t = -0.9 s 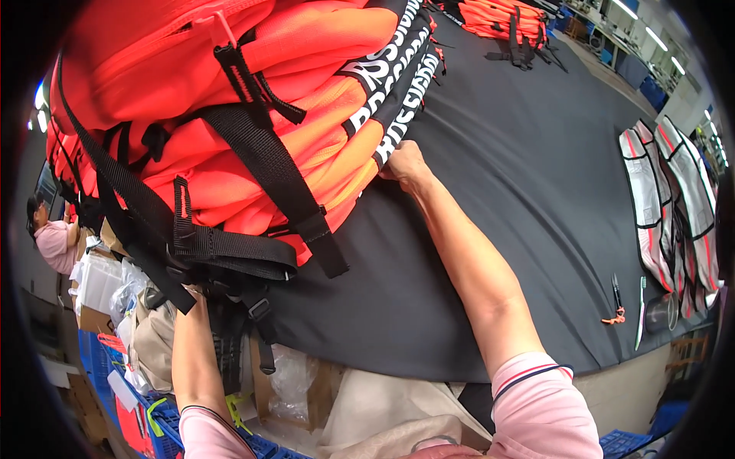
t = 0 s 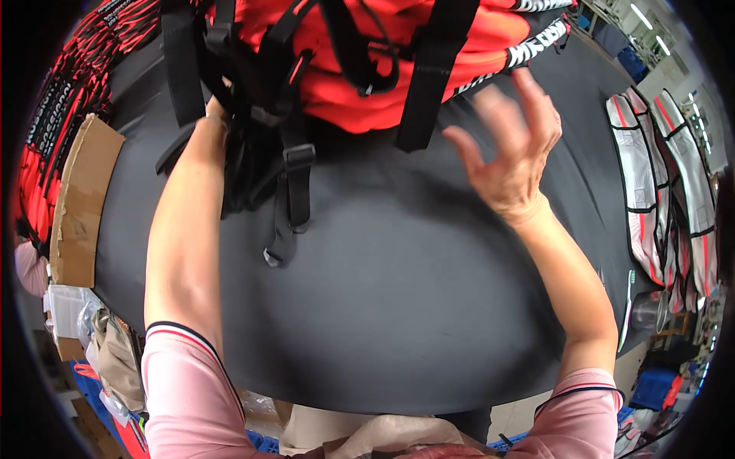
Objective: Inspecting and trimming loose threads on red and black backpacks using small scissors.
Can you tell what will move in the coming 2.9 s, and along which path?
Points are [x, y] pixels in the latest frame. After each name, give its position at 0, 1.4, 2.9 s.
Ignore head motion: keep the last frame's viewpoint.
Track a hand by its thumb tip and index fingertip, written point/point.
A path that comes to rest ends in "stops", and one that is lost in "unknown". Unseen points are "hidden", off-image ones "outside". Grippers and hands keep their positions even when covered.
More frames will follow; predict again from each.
stack of red and black backpacks: [367, 57] outside hidden
left hand: [228, 66]/[243, 62] [273, 144]/[273, 130] [322, 299]/[300, 252]
right hand: [454, 119]/[477, 85] outside [668, 302]/[679, 283]

